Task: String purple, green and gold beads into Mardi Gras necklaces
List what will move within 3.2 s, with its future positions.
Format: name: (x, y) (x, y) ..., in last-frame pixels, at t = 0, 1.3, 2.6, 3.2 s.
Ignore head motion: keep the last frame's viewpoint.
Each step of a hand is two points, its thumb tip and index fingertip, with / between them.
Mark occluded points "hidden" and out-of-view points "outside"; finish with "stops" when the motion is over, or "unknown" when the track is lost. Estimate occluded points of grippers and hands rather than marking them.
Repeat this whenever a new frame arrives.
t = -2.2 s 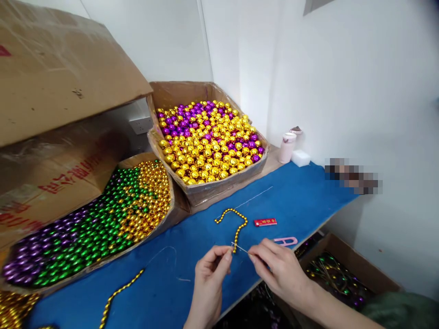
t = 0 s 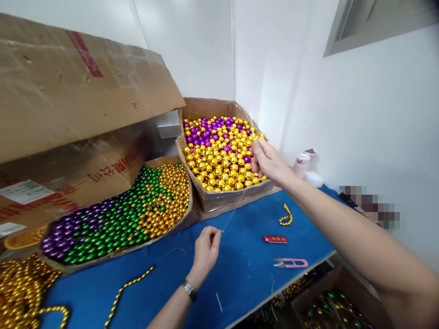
long beading needle: (252, 133) (248, 219) (257, 195) (243, 199)
short gold bead strand with thread: (289, 216) (289, 216) (278, 226) (278, 226)
left hand: (219, 231)/(219, 237) (234, 265)/(234, 274) (289, 322)/(289, 311) outside
right hand: (253, 143)/(251, 155) (259, 223)/(259, 217) (273, 195)/(270, 196) (262, 202)/(258, 202)

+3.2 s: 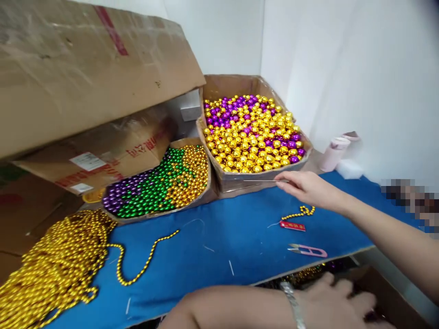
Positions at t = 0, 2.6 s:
long beading needle: (259, 180) (185, 195)
left hand: outside (164, 186)/(167, 186)
right hand: (279, 184)/(275, 185) (199, 201)/(197, 206)

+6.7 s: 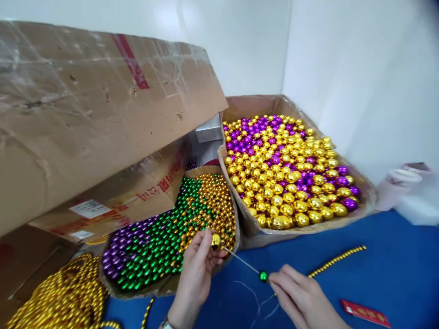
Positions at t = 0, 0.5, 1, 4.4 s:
long beading needle: (246, 263) (254, 267) (254, 255) (211, 272)
small green bead: (263, 276) (268, 281) (269, 275) (240, 290)
large gold bead: hidden hidden (227, 227) (225, 279)
left hand: (212, 231)/(214, 232) (291, 220)/(282, 216) (225, 224)/(225, 217) (185, 253)/(192, 245)
right hand: (278, 287)/(268, 289) (284, 286)/(279, 293) (284, 284)/(277, 285) (246, 298)/(240, 300)

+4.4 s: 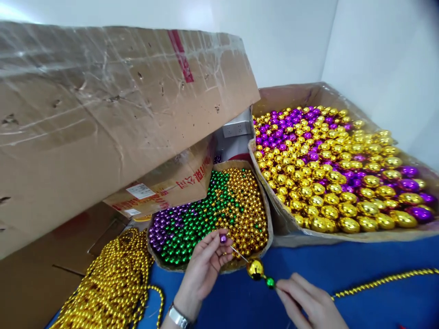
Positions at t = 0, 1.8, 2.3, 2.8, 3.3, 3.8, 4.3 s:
long beading needle: (246, 260) hidden hidden outside outside outside outside
small green bead: (270, 283) (289, 296) stops
large gold bead: (255, 270) (288, 312) stops
small purple bead: (223, 239) hidden hidden hidden hidden outside outside

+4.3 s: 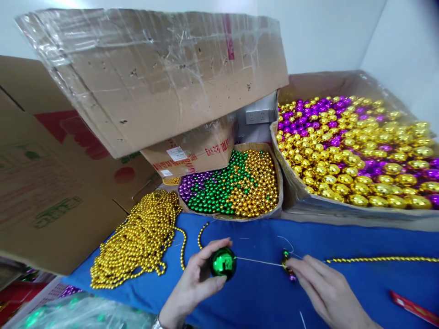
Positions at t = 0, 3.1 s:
long beading needle: (259, 261) (266, 231)
jumbo green ball bead: (223, 264) (278, 244)
left hand: (227, 278)/(227, 241) (250, 209)/(252, 208)

